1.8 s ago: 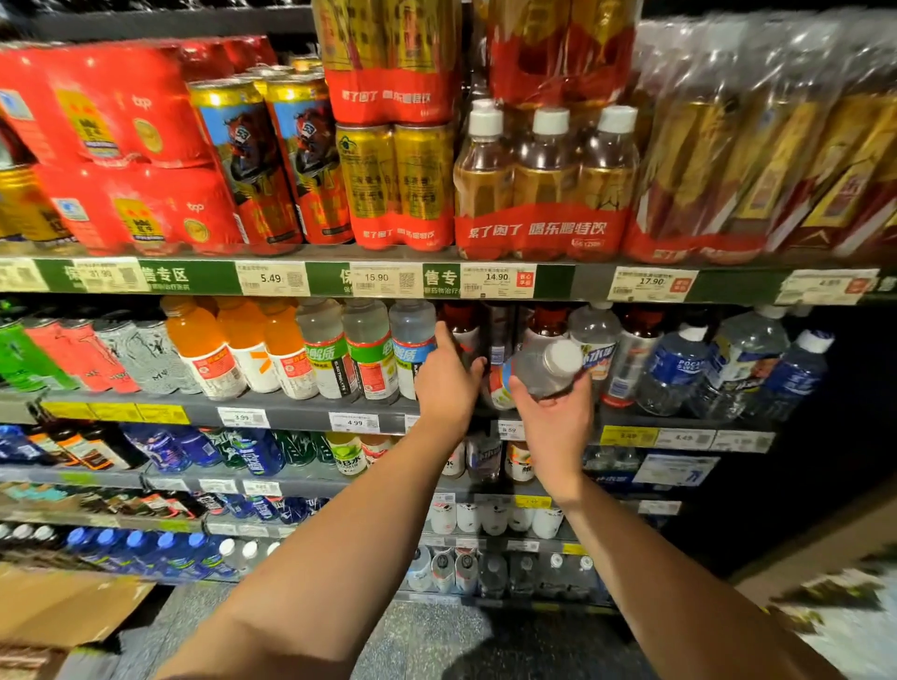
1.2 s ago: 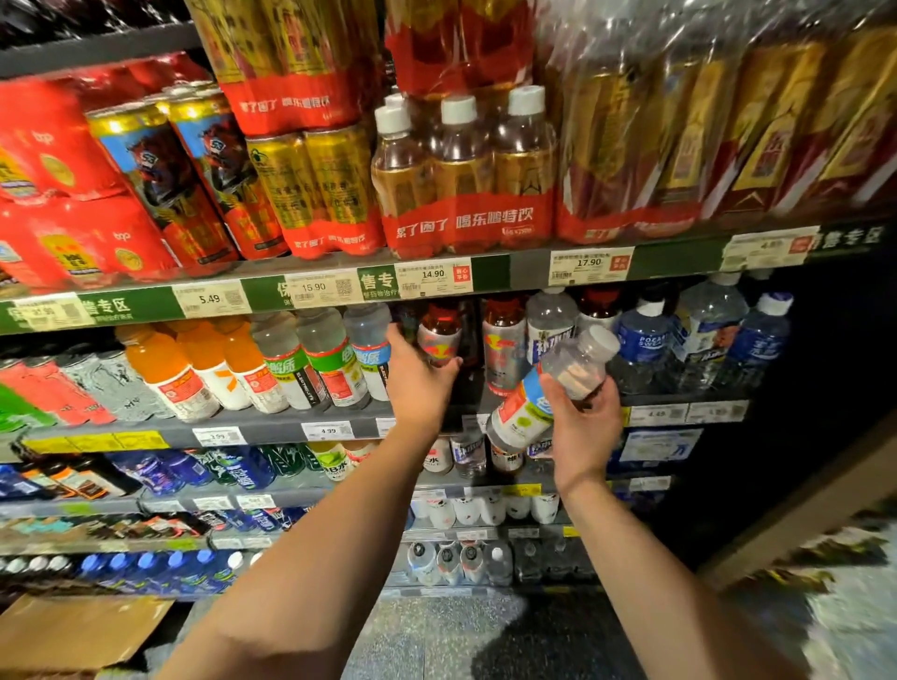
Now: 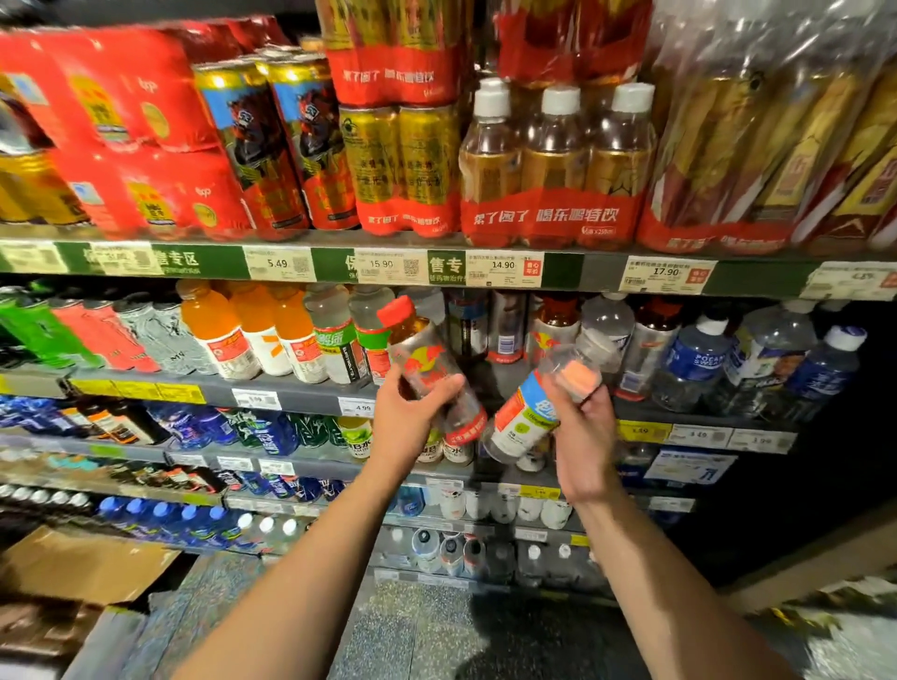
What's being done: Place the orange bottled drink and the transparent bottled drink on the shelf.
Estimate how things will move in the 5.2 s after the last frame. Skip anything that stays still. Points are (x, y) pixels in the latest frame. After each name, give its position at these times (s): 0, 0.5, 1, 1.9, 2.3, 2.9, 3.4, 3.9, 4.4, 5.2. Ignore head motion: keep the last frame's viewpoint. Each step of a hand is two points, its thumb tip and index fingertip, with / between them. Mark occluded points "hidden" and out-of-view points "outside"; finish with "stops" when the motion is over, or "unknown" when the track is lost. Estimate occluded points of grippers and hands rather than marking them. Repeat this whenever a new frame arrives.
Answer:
electrolyte bottle with blue and white label: (544, 400) (493, 352) (467, 341) (462, 336) stops
red-capped bottle with silver label: (433, 372) (362, 397) (349, 398) (387, 406) (469, 382) (506, 345) (509, 347) (508, 345) (506, 344) (501, 352)
clear bottle with blue and orange label: (605, 331) (605, 331) (605, 331) (605, 331) (605, 331) (600, 340) (599, 340) (600, 336) (586, 349) (708, 428)
left hand: (458, 381)/(436, 374) (383, 404)/(363, 391) (366, 403)/(353, 388) (406, 424)/(387, 407) (500, 392)/(464, 386) (541, 359)/(512, 354) (542, 367)/(502, 350) (535, 369)/(492, 351) (526, 367)/(487, 348) (563, 381)/(543, 369)
right hand: (543, 382)/(555, 370) (483, 345)/(507, 329) (445, 334)/(475, 318) (466, 375)/(495, 358) (554, 376)/(554, 374) (594, 358)/(630, 326) (581, 344)/(628, 318) (574, 343)/(634, 316) (554, 359)/(599, 337) (711, 410)/(728, 408)

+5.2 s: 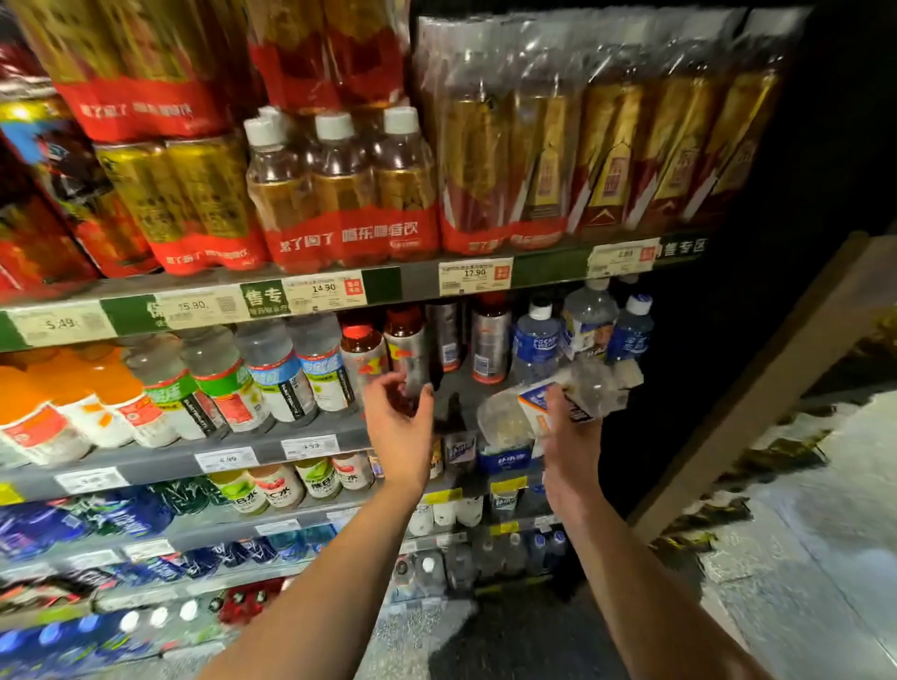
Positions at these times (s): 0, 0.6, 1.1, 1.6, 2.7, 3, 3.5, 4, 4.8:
clear bottle with blue and orange label: (555, 402) (597, 417) (595, 411) (518, 362) (491, 348) stops
red-capped bottle with silver label: (489, 339) (494, 337) (476, 347) (451, 351) stops
blue Pocari Sweat bottle: (537, 342) (537, 342) (537, 342) (537, 342) (537, 342) (537, 342) (538, 342) (531, 342) (570, 340)
clear bottle with portrait label: (589, 324) (589, 324) (589, 324) (589, 324) (589, 324) (589, 324) (588, 324) (590, 334) (725, 395)
left hand: (426, 387)/(406, 379) (514, 345)/(481, 331) (503, 357)/(467, 344) (480, 364)/(437, 351) (472, 369)/(434, 361) (489, 383)/(472, 382) (569, 362)/(532, 335) (554, 366)/(515, 341) (604, 356)/(557, 332)
right hand: (549, 387)/(566, 381) (599, 421)/(603, 401) (592, 417)/(603, 386) (503, 379)/(524, 339) (496, 358)/(508, 366) (519, 359)/(528, 358) (574, 326)/(623, 297) (581, 347)/(628, 310) (724, 407)/(783, 378)

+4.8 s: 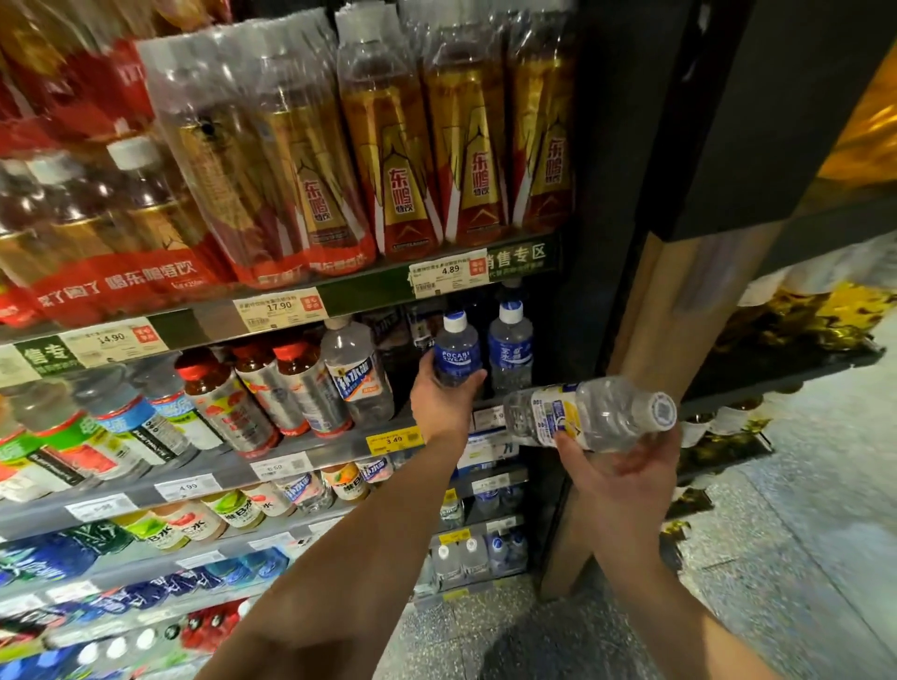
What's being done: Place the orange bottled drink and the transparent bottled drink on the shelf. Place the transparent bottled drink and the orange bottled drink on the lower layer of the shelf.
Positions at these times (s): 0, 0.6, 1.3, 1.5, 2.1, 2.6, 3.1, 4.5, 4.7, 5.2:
blue Pocari Sweat bottle: (455, 355) (479, 346) (479, 346) (479, 346) (479, 346) (479, 346) (479, 346) hidden hidden hidden
clear bottle with portrait label: (586, 415) (516, 390) (429, 351) (428, 349) (424, 345) (449, 360) stops
clear bottle with blue and pink label: (376, 467) (376, 467) (376, 467) (376, 467) (376, 467) (376, 467) (376, 467) (375, 477) (387, 488) (424, 504)
left hand: (484, 372)/(439, 348) (442, 386)/(415, 373) (353, 388)/(342, 389) (355, 387)/(346, 392) (345, 421)/(334, 413) (276, 528)/(257, 515) (330, 533)/(308, 514) (355, 481)/(331, 469) (361, 469)/(336, 471) (372, 479)/(343, 473)
right hand: (554, 438)/(626, 399) (481, 419)/(538, 374) (382, 364)/(433, 325) (381, 367)/(431, 324) (410, 387)/(427, 360) (323, 496)/(339, 480) (339, 501)/(379, 485) (358, 489)/(391, 480) (371, 502)/(407, 490) (413, 517)/(449, 504)

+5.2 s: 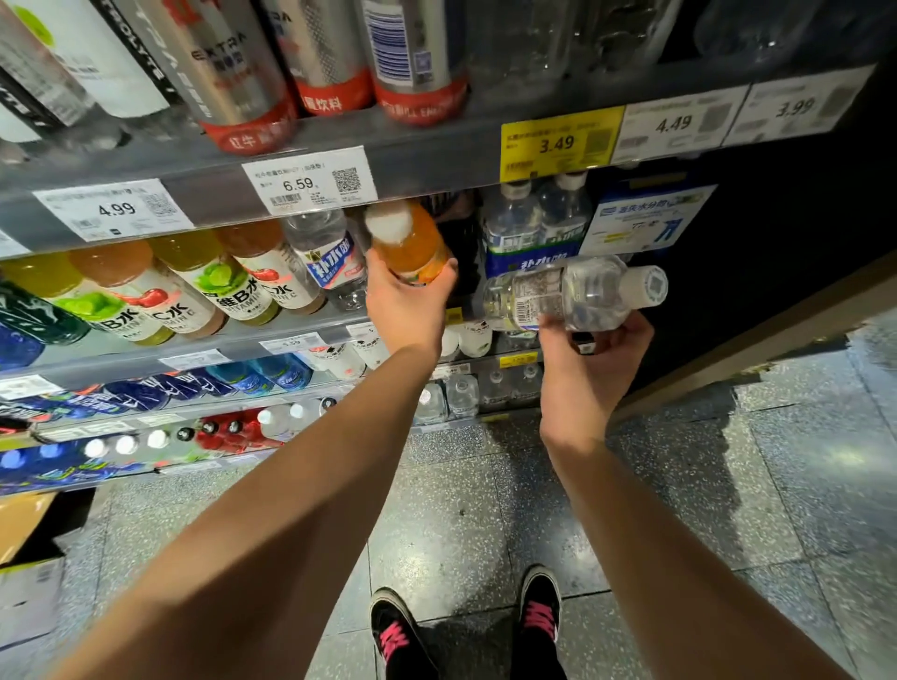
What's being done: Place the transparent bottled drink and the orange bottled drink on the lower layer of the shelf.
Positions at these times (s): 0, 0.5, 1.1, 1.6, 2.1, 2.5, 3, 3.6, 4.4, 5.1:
clear bottle with blue and pink label: (568, 294) (506, 261) (457, 227) (457, 244) stops
orange drink bottle: (408, 244) (336, 294) (280, 328) (228, 339) (214, 348) (235, 337) (218, 336) (313, 255) (336, 259) (336, 259)
clear bottle with blue and pink label: (329, 258) (329, 258) (329, 258) (321, 261) (344, 253) (387, 240) (396, 250) stops
left hand: (454, 260)/(404, 246) (390, 304)/(336, 295) (334, 334)/(285, 327) (283, 344)/(241, 338) (266, 358)/(221, 346) (284, 347)/(244, 336) (267, 347)/(223, 334) (356, 271)/(313, 258) (329, 324)/(312, 301) (178, 331)/(159, 315)
right hand: (543, 315)/(607, 299) (478, 300)/(538, 266) (414, 241)/(487, 226) (299, 285)/(361, 250) (317, 272)/(379, 244) (350, 254)/(425, 227) (319, 284)/(371, 282) (363, 271)/(359, 262) (340, 299)/(338, 301) (199, 307)/(264, 279)

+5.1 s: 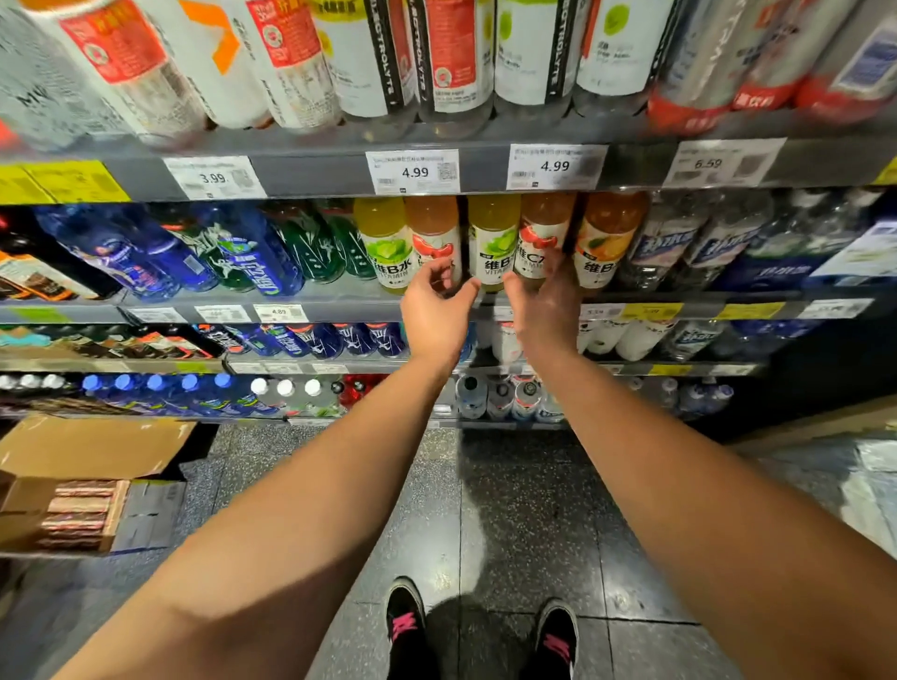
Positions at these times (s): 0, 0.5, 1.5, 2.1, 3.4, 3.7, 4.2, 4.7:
yellow drink bottle with lime label: (493, 241) (490, 234) (489, 232) (533, 251) (471, 250) (451, 237) (450, 235) (460, 236)
peach-colored drink bottle with red fruit label: (435, 236) (435, 236) (438, 232) (445, 228) (519, 243) stops
yellow drink bottle with lime label: (387, 243) (387, 243) (387, 243) (387, 243) (386, 234) (384, 236) (398, 235) (410, 234)
left hand: (475, 281)/(452, 266) (515, 262)/(483, 241) (455, 252)/(421, 234) (477, 241)/(434, 239) (414, 248)/(371, 241) (410, 250)/(367, 241) (417, 259)/(392, 248) (424, 271)/(401, 252)
right hand: (508, 262)/(545, 249) (524, 255)/(578, 224) (460, 251)/(520, 225) (492, 266)/(545, 247) (436, 278)/(484, 244) (420, 262)/(453, 240) (423, 255)/(474, 227) (451, 260)/(493, 230)

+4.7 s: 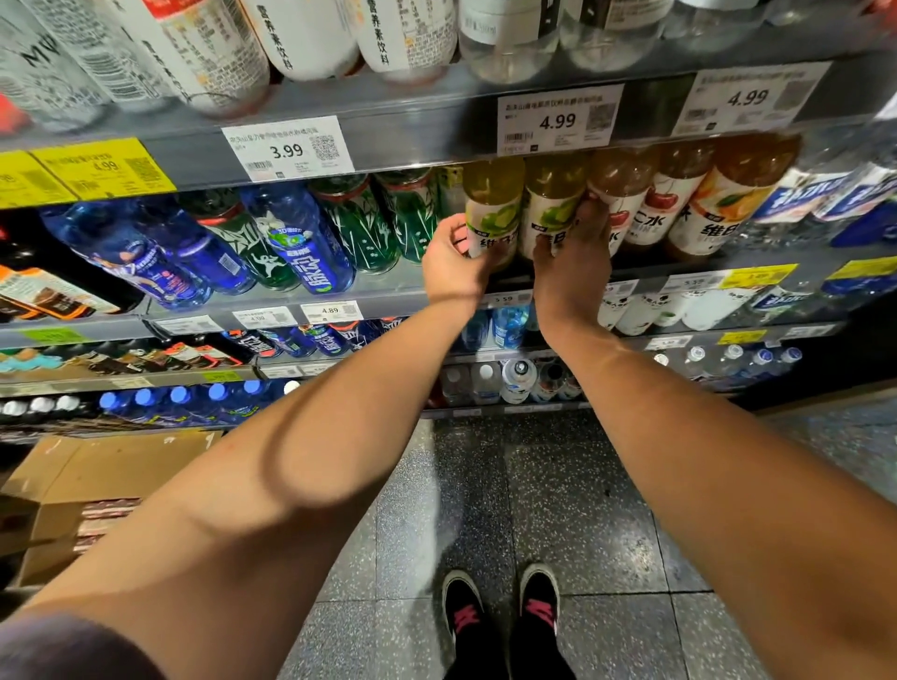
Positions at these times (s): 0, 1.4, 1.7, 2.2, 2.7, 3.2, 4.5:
white-capped bottle with green label: (245, 241) (229, 237) (231, 233) (240, 225) (225, 241) (121, 279) (267, 235)
blue bottle with blue cap: (301, 238) (293, 231) (292, 227) (350, 254) (347, 259) (270, 240) (217, 237)
left hand: (506, 250)/(473, 229) (261, 251)/(217, 239) (264, 246)/(216, 233) (282, 227)/(229, 238) (271, 252)/(235, 253) (194, 285)/(167, 308) (315, 246)/(277, 257)
right hand: (544, 234)/(595, 193) (271, 258)/(326, 219) (258, 251)/(325, 223) (305, 280)/(350, 266) (308, 283)/(349, 271) (250, 276)/(305, 241) (359, 253)/(368, 241)

